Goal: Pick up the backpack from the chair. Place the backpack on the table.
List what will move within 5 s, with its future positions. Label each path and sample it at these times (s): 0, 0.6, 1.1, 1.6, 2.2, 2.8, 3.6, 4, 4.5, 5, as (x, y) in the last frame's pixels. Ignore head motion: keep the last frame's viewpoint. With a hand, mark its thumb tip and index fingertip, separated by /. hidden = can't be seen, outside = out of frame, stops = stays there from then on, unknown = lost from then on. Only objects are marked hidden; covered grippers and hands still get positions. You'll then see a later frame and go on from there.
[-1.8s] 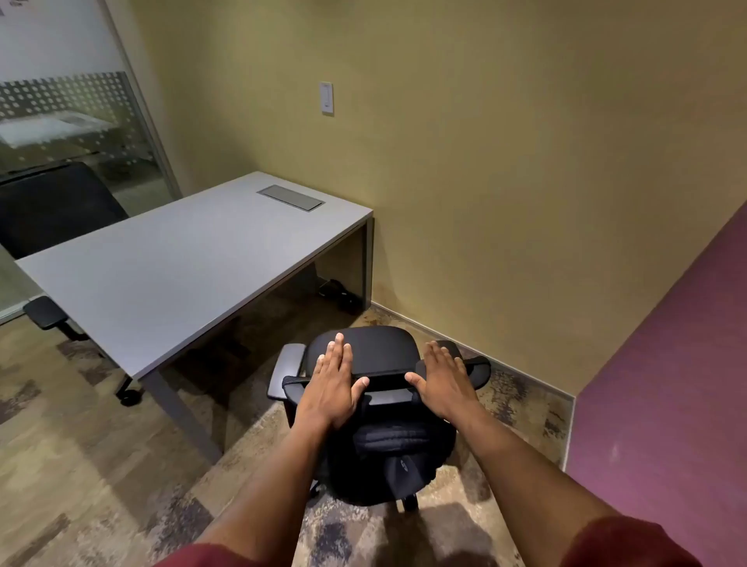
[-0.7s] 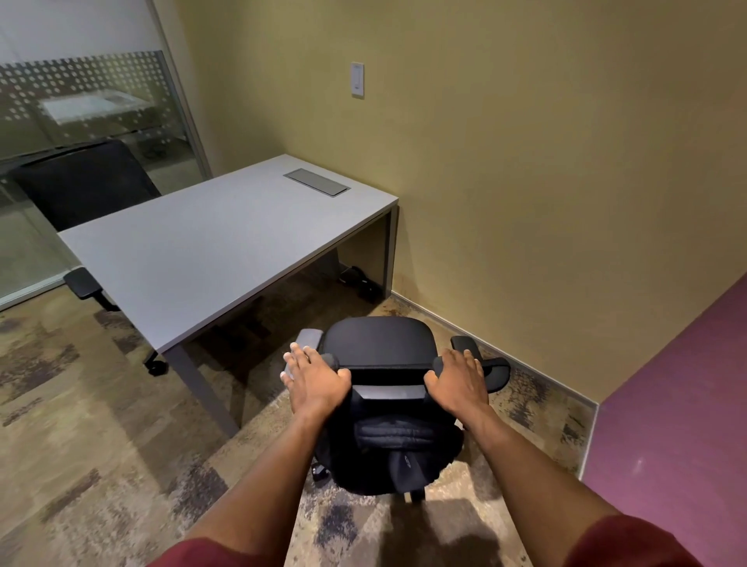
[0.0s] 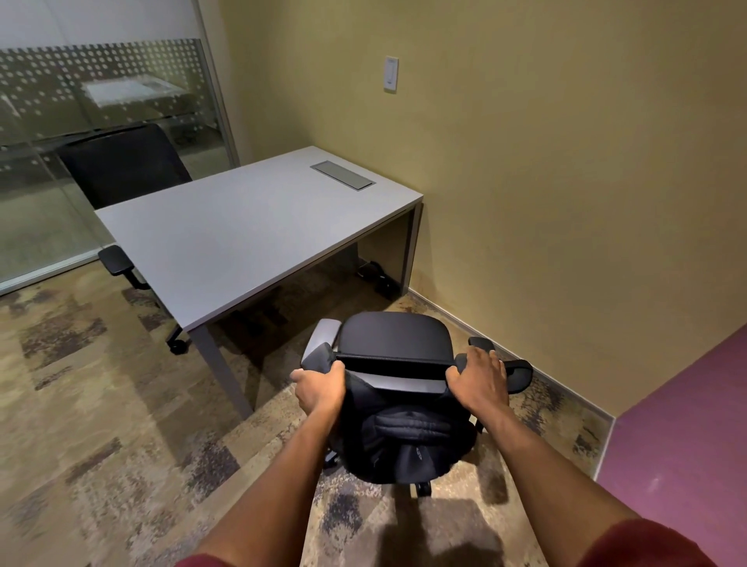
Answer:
black backpack: (403, 435) (405, 452) (417, 456) (454, 465) (526, 473) (672, 431) (663, 330) (664, 305) (675, 265) (612, 229)
left hand: (339, 364)/(308, 379) (339, 370)/(311, 392) (349, 390)/(321, 410) (402, 400)/(373, 418) (466, 405)/(447, 416) (636, 413)/(623, 351) (667, 248)/(679, 243) (658, 247)/(659, 237) (639, 224)/(639, 219) (585, 196)/(578, 195)
right hand: (454, 369)/(471, 353) (458, 369)/(489, 359) (468, 371)/(491, 356) (523, 370)/(526, 363) (597, 378)/(591, 377) (731, 296)/(730, 304) (710, 285)/(731, 250) (722, 261)/(721, 258) (701, 229)/(691, 222) (626, 199)/(613, 194)

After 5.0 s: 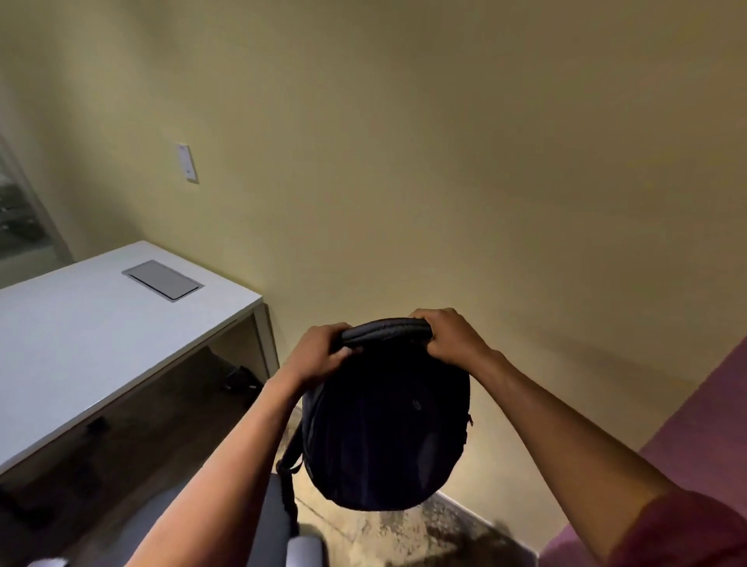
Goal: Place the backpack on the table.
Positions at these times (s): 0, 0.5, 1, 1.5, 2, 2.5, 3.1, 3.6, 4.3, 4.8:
black backpack: (388, 419) (341, 365) (296, 334) (266, 325) (228, 286) (173, 253) (180, 255) (188, 253) (189, 240) (192, 241)
left hand: (358, 349)/(354, 344) (311, 299)/(313, 298) (272, 266)/(273, 262) (255, 246)/(253, 243) (210, 204)/(210, 203) (173, 180)/(169, 181) (201, 191)/(185, 190) (212, 195)/(195, 194) (196, 207)/(170, 200) (195, 242)/(168, 232)
right hand: (423, 342)/(407, 333) (364, 290)/(350, 283) (290, 234)/(304, 245) (237, 236)/(241, 232) (191, 195)/(195, 188) (158, 174)/(158, 164) (174, 180)/(171, 176) (184, 192)/(177, 181) (172, 191)/(178, 183) (187, 222)/(190, 209)

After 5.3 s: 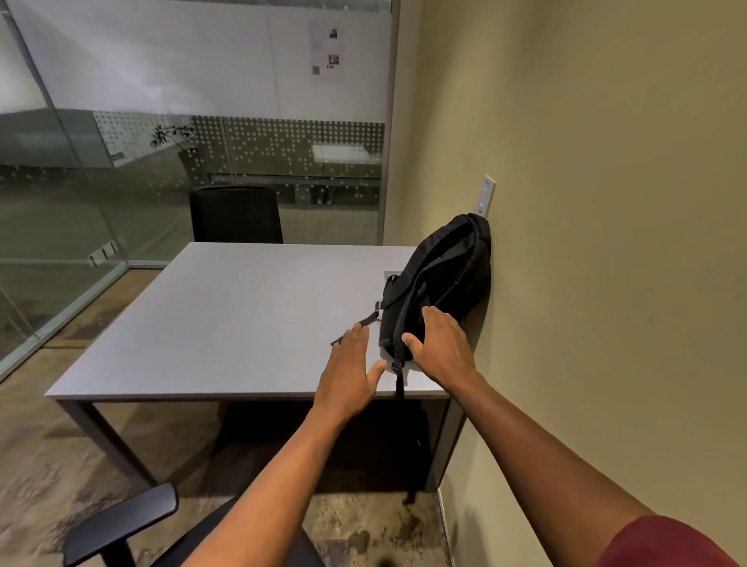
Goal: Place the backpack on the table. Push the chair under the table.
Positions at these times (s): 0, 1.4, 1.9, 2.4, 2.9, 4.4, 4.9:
black wheeled office chair: (222, 544) (222, 544) (222, 544) outside outside outside outside
left hand: (382, 360)/(364, 326) outside/(87, 504) outside outside outside outside outside
right hand: (405, 335)/(426, 310) outside/(228, 517) outside outside outside outside outside

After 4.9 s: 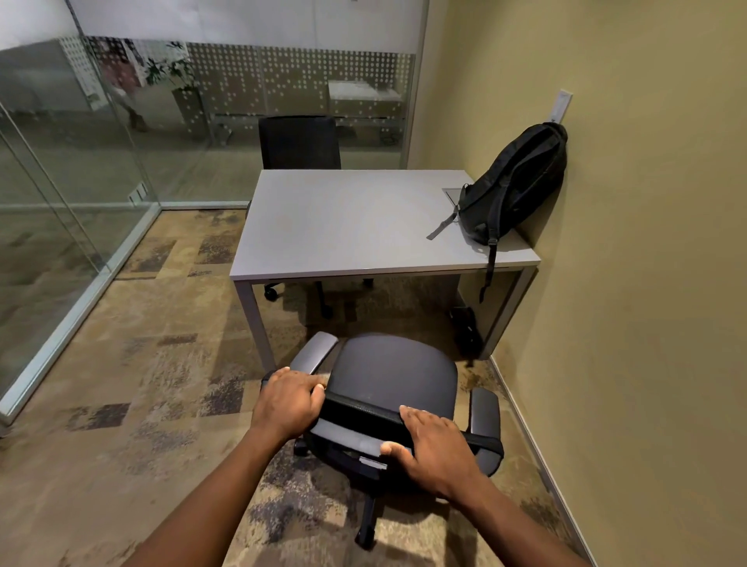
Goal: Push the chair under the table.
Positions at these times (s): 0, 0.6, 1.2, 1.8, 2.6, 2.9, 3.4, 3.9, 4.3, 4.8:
black wheeled office chair: (379, 419) (382, 418) (391, 400) (402, 368) (407, 341) (406, 329) (401, 319) (398, 313) (398, 308) (397, 304)
left hand: (317, 382)/(319, 388) (330, 385)/(325, 404) (355, 361)/(357, 362) (391, 325)/(377, 308) (402, 284)/(387, 272) (392, 274)/(381, 259) (384, 249)/(374, 238) (382, 238)/(372, 231) (384, 234)/(374, 227) (381, 230)/(371, 223)
right hand: (380, 442)/(400, 403) (413, 422)/(419, 402) (440, 382)/(444, 370) (463, 332)/(465, 312) (466, 284)/(463, 271) (457, 266)/(455, 256) (445, 245)/(445, 238) (441, 235)/(439, 229) (441, 231)/(439, 226) (438, 228)/(435, 222)

